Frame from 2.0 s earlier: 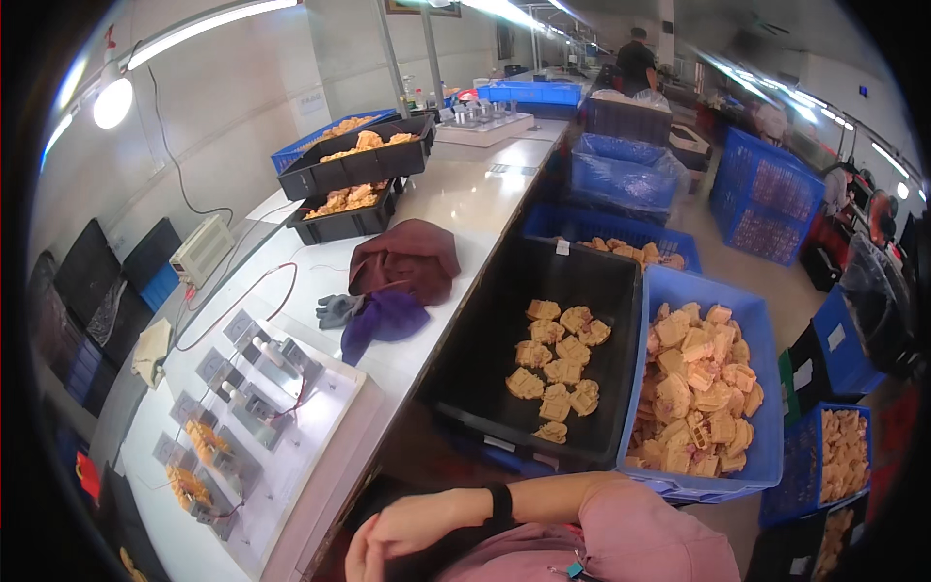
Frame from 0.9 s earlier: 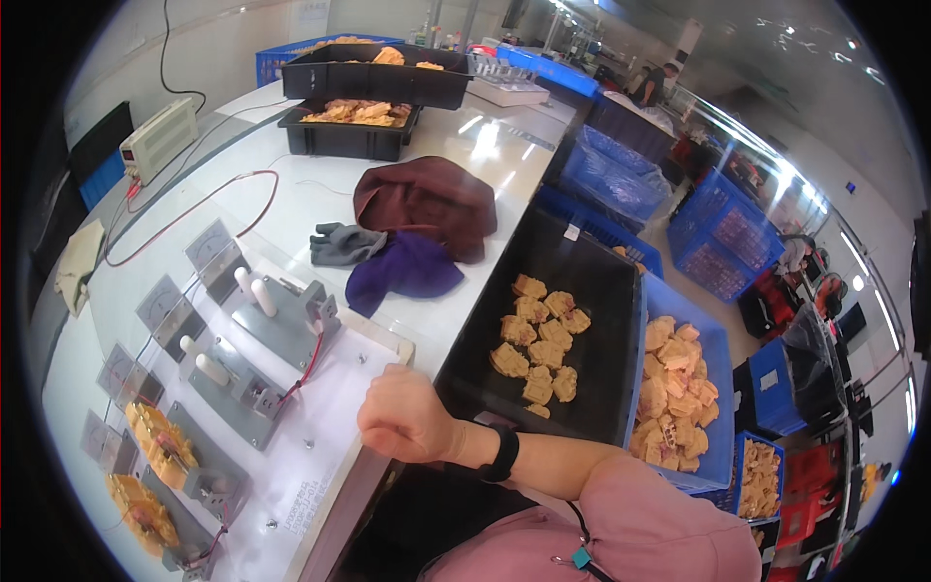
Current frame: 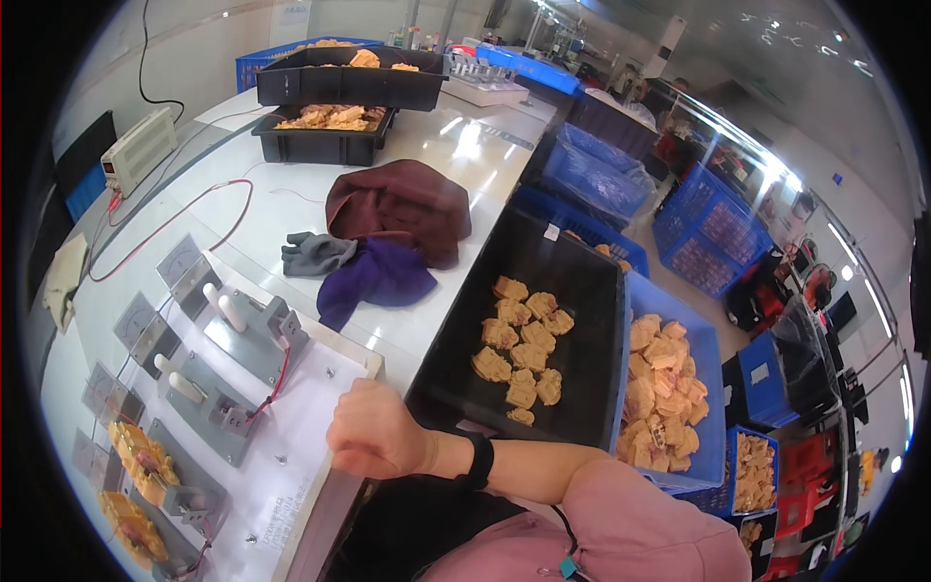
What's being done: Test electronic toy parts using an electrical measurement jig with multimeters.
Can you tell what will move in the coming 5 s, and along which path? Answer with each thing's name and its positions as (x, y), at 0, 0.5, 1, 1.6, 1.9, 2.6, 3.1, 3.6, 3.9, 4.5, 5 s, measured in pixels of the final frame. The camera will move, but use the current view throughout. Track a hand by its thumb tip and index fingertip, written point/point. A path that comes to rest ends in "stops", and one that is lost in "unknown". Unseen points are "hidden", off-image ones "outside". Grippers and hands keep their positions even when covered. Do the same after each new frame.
orange plastic toy gearbox: hidden hidden hidden hidden hidden hidden hidden hidden outside (298, 536) (301, 564)
left hand: (236, 349)/(234, 339) (243, 406)/(241, 396) (249, 454)/(248, 445) outside unknown
right hand: (328, 458)/(348, 446) (327, 458)/(347, 446) (323, 453)/(340, 442) (357, 356)/(360, 368) (351, 336)/(354, 341) (356, 342)/(369, 351) (342, 402)/(349, 409) (303, 402)/(304, 400) (311, 515)/(284, 496) (341, 531)/(275, 468) (338, 573)/(277, 537)

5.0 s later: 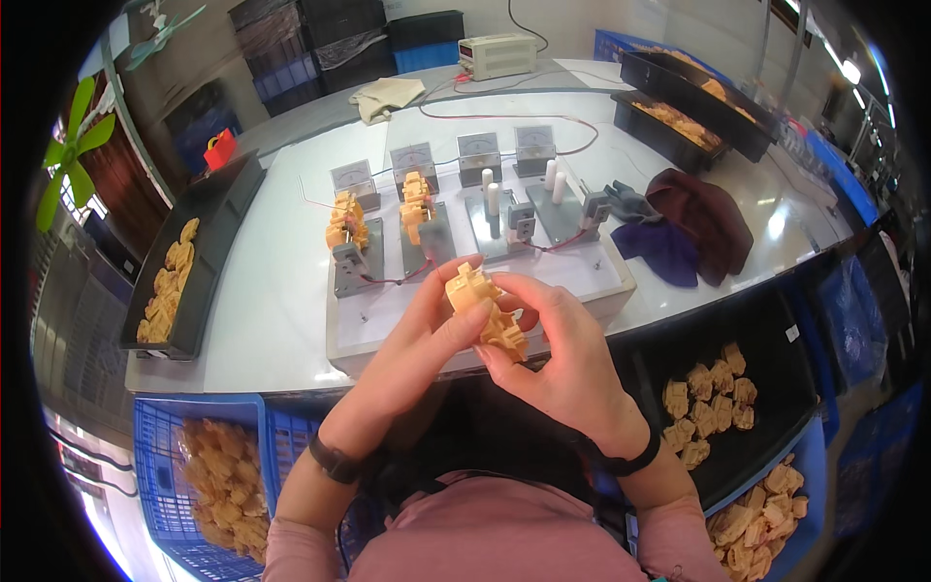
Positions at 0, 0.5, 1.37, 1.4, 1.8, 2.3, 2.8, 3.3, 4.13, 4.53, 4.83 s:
orange plastic toy gearbox: (486, 311) (441, 278) (465, 133) (470, 137) (495, 187) stops
left hand: (476, 309)/(480, 260) (374, 239)/(443, 237) (489, 128)/(459, 105) (493, 133)/(463, 107) (493, 217)/(507, 175) (357, 344)/(353, 286) (358, 335)/(356, 321) (372, 337)/(367, 330) (355, 315)/(348, 309) (362, 332)/(357, 328) (367, 329)/(362, 323)
right hand: (491, 346)/(502, 278) (505, 272)/(515, 238) (517, 242)/(524, 235) (517, 243)/(523, 236) (519, 250)/(525, 240) (556, 259)/(559, 246) (538, 283)/(538, 277) (535, 288)/(536, 280) (513, 278)/(519, 274) (483, 289)/(478, 280) (459, 306)/(457, 299)

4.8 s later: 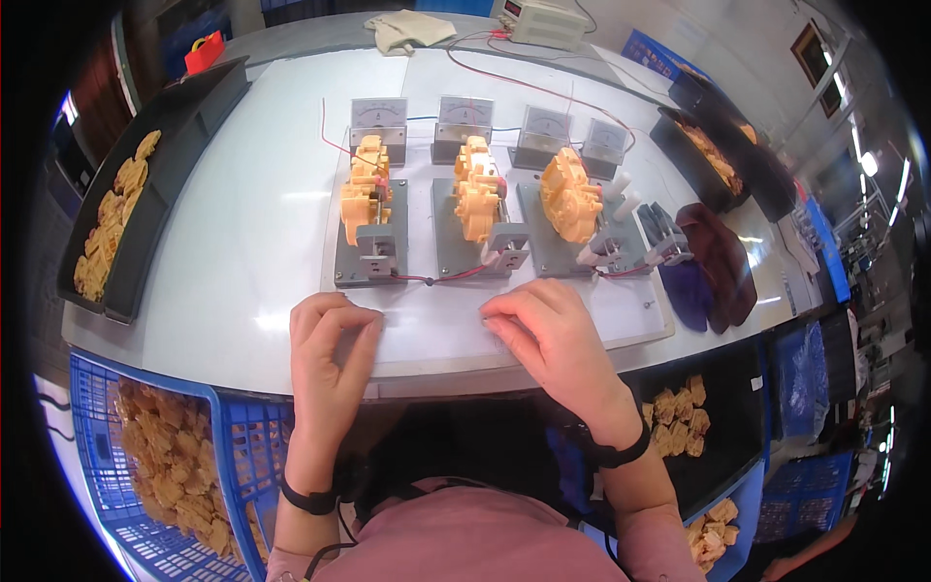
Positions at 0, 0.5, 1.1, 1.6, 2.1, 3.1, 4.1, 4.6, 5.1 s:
right hand: (501, 324)/(501, 316) (498, 319)/(500, 311) (492, 325)/(499, 315) (490, 324)/(498, 319) (487, 326)/(495, 318) (580, 313)/(585, 306) (586, 313)/(589, 308) (585, 312)/(588, 305) (495, 322)/(498, 313)

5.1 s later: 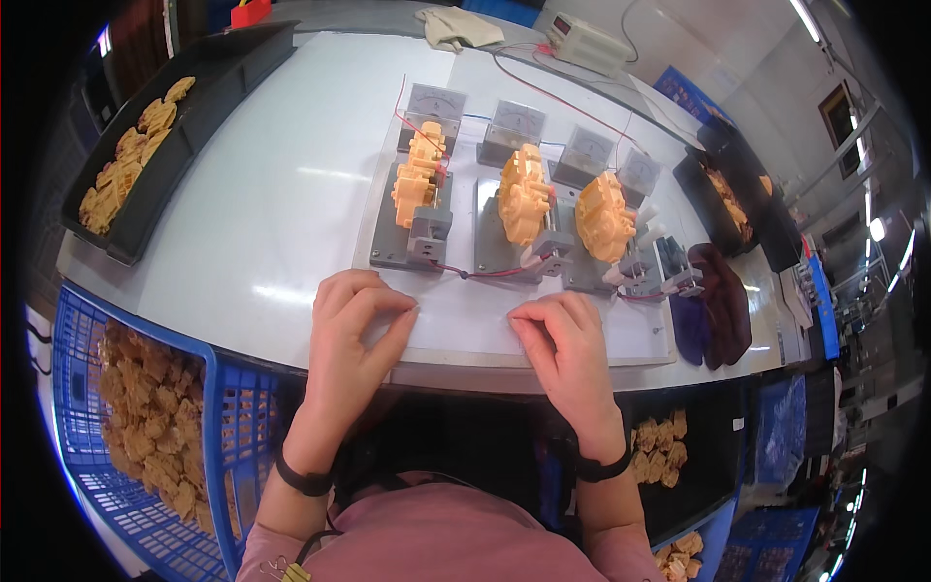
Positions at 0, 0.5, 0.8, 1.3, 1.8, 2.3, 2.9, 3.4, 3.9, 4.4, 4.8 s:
left hand: (403, 320)/(399, 309) (412, 321)/(409, 308) (420, 312)/(416, 302) (424, 304)/(418, 296) (428, 299)/(423, 293) stops
right hand: (518, 325)/(522, 316) (540, 323)/(541, 315) (560, 318)/(555, 316) (573, 306)/(567, 309) (563, 304)/(560, 287) (561, 308)/(557, 296) (559, 308)/(566, 294) (565, 312)/(565, 291) (567, 312)/(561, 289) (572, 309)/(564, 286) (578, 310)/(570, 287)

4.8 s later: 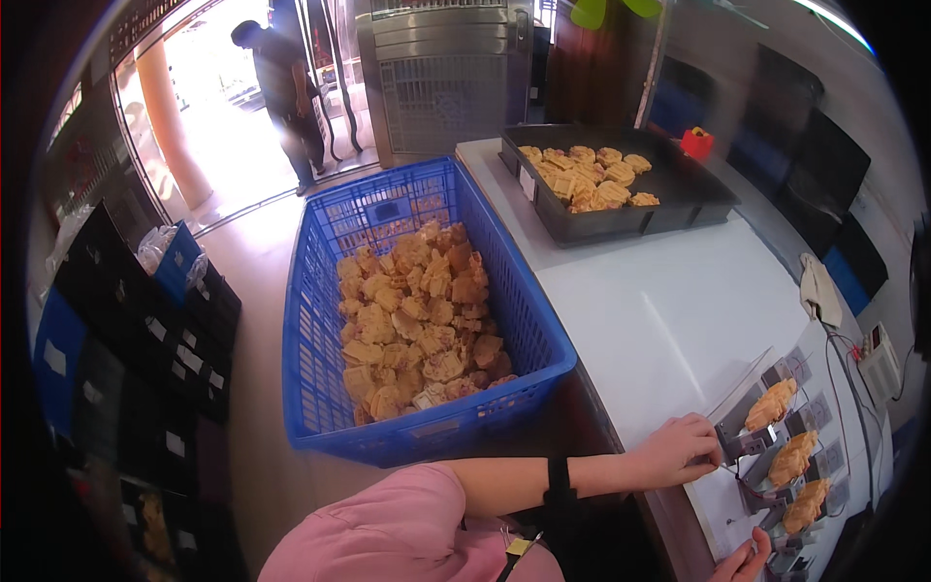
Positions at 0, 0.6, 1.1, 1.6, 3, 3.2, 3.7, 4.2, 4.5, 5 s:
right hand: (748, 544)/(754, 530) (750, 544)/(759, 530) (750, 548)/(760, 535) (740, 537)/(748, 528) (736, 519)/(741, 523) (737, 519)/(740, 523) (736, 519)/(739, 520) (737, 522)/(740, 518) (736, 522)/(741, 518) (725, 526)/(730, 525)

